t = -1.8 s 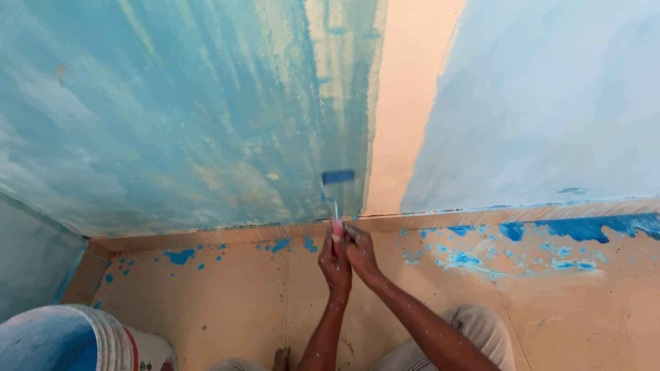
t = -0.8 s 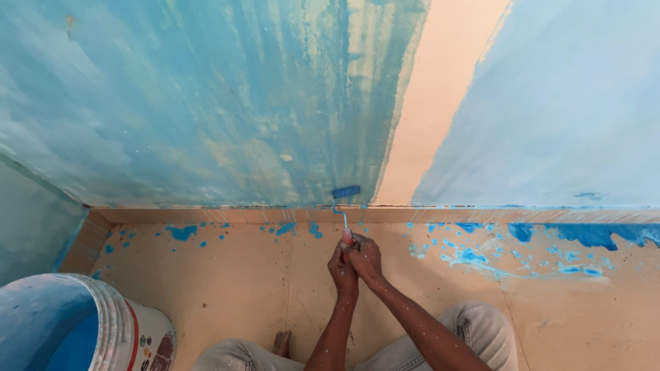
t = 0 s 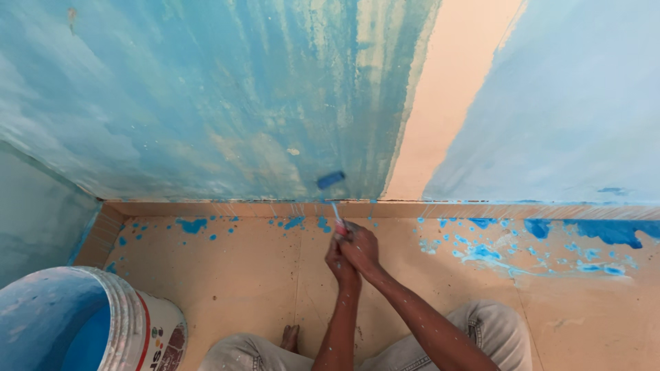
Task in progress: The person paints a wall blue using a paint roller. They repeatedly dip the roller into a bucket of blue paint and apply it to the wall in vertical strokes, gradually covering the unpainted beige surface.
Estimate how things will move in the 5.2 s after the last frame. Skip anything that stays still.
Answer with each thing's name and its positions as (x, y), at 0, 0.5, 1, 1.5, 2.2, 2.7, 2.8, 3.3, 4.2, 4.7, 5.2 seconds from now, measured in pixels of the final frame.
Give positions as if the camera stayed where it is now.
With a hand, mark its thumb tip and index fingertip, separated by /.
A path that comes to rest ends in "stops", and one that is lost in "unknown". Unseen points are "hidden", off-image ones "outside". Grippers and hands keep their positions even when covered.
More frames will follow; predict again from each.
small blue paint roller with red handle: (335, 209) (356, 221) (333, 209) (346, 182) (343, 143) (349, 165) (351, 179) (313, 36) (344, 42) (348, 83) (349, 64)
left hand: (345, 238)/(345, 229) (360, 245)/(364, 237) (351, 234)/(357, 230) (352, 214)/(352, 205) (343, 179)/(336, 161) (351, 195)/(347, 181) (352, 206)/(348, 192) (329, 102)/(324, 85) (341, 107)/(333, 88) (350, 133)/(345, 114) (354, 109)/(347, 88)
right hand: (338, 236)/(340, 225) (357, 244)/(359, 240) (345, 234)/(344, 222) (345, 212)/(348, 202) (337, 174)/(338, 175) (344, 192)/(346, 193) (345, 203)/(345, 203) (317, 96)/(322, 103) (335, 103)/(333, 106) (342, 128)/(343, 130) (344, 106)/(342, 111)

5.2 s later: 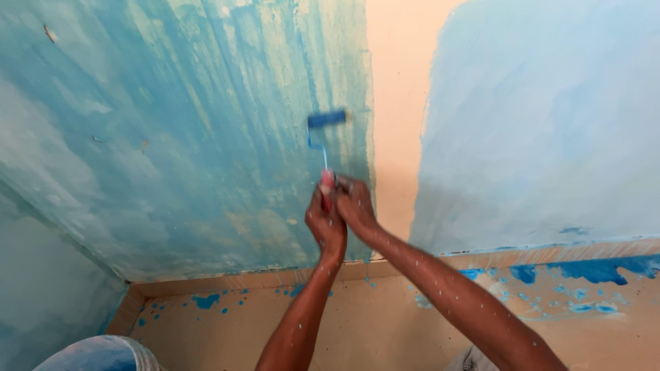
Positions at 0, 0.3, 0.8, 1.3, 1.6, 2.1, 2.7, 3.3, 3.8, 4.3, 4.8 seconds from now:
small blue paint roller with red handle: (325, 156) (309, 92) (320, 163) (287, 55) (320, 194) (253, 25) (273, 109) (286, 197) (225, 48) (289, 218) (211, 40)
left hand: (331, 185)/(326, 172) (317, 130)/(309, 116) (321, 188)/(319, 179) (294, 99)/(291, 92) (323, 217)/(318, 206) (264, 62)/(269, 63) (280, 142)/(277, 130) (289, 220)/(286, 208) (234, 93)/(245, 97) (292, 236)/(286, 226) (212, 81)/(225, 81)
right hand: (324, 184)/(324, 188) (309, 131)/(311, 134) (316, 188)/(317, 193) (285, 101)/(288, 108) (318, 217)/(321, 224) (253, 70)/(256, 78) (272, 143)/(274, 149) (283, 218)/(285, 225) (231, 98)/(233, 105) (286, 241)/(289, 244) (214, 89)/(217, 94)

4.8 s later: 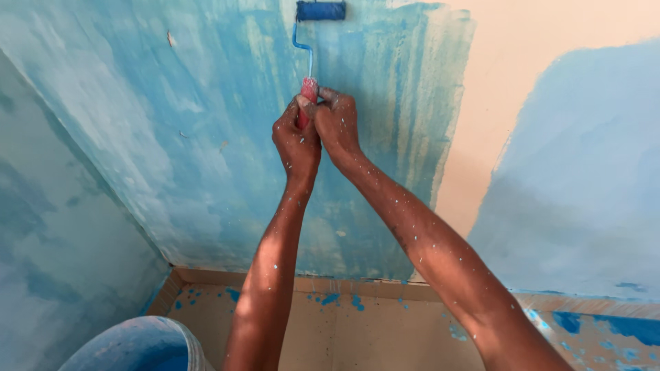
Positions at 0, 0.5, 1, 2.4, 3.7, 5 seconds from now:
small blue paint roller with red handle: (311, 60) (329, 240) (375, 126) (326, 270) hidden hidden
left hand: (311, 100)/(316, 98) (327, 262)/(322, 247) (369, 170)/(362, 154) (325, 317)/(320, 302) outside (115, 368)/(96, 359)
right hand: (303, 105)/(303, 108) (320, 260)/(320, 264) (361, 166)/(358, 168) (392, 325)/(388, 307) (431, 352)/(442, 331) (438, 368)/(445, 348)

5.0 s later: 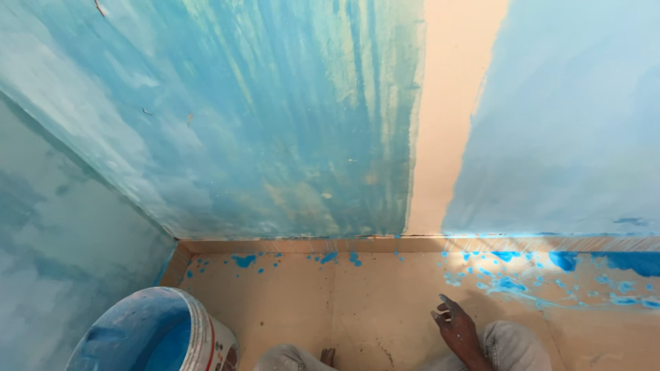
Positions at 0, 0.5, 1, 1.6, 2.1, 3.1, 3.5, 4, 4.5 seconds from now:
small blue paint roller with red handle: hidden (234, 206) (369, 10) (369, 142) (385, 37) (394, 61) (394, 165) (406, 55) (387, 164)
left hand: (122, 336)/(104, 330) (245, 238)/(231, 223) (385, 61)/(356, 51) (378, 174)/(359, 163) (394, 83)/(372, 66) (403, 102)/(382, 87) (405, 192)/(382, 183) (413, 101)/(389, 85) (392, 193)/(378, 183)
right hand: (433, 313)/(440, 294) (429, 306)/(439, 288) (427, 302)/(435, 282) (425, 305)/(433, 287) (425, 302)/(433, 283) (423, 303)/(431, 285) (423, 301)/(431, 283) (423, 300)/(431, 282) (422, 296)/(430, 278)

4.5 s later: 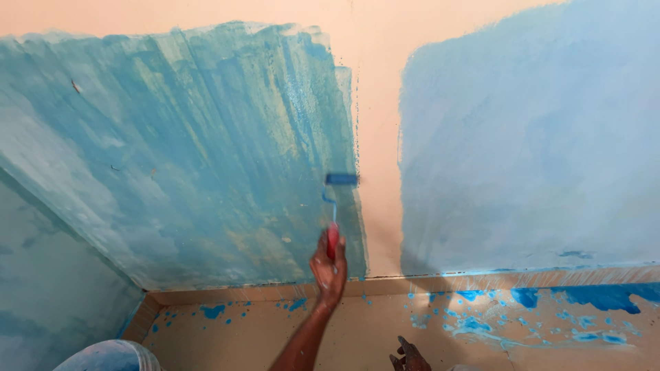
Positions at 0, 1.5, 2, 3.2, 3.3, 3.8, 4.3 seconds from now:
small blue paint roller with red handle: (335, 210) (292, 204) (327, 178) (317, 244) (332, 234) (301, 270) (313, 270)
left hand: (340, 237)/(330, 228) (287, 230)/(276, 215) (320, 210)/(310, 195) (309, 269)/(303, 254) (324, 259)/(316, 244) (296, 291)/(288, 275) (305, 292)/(298, 276)
right hand: (386, 344)/(395, 324) (391, 353)/(398, 334) (394, 362)/(401, 342) (396, 369)/(404, 346) stops

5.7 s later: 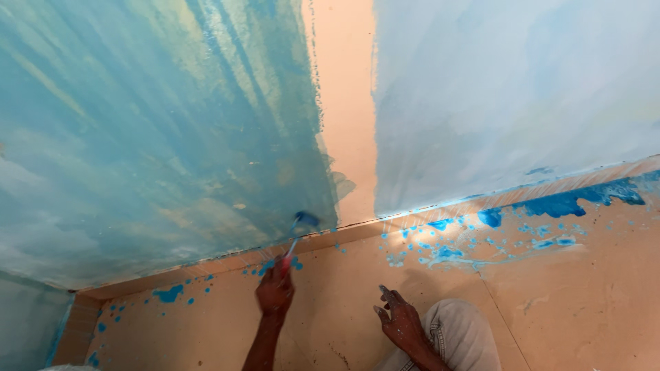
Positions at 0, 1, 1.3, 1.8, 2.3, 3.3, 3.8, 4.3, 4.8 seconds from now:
small blue paint roller with red handle: (293, 245) (347, 199) (353, 213) (344, 189) (334, 177) (344, 211) (333, 192) (320, 139) (321, 156)
left hand: (287, 266)/(280, 251) (361, 225)/(350, 215) (367, 238)/(366, 236) (363, 219)/(356, 209) (357, 205)/(355, 202) (359, 235)/(354, 229) (348, 221)/(336, 212) (339, 179)/(331, 171) (339, 190)/(328, 180)
right hand: (378, 309)/(382, 287) (363, 260)/(373, 238) (360, 269)/(369, 252) (355, 250)/(365, 231) (350, 241)/(359, 221) (350, 264)/(359, 252) (340, 252)/(347, 239) (333, 215)/(338, 198) (332, 225)/(338, 207)

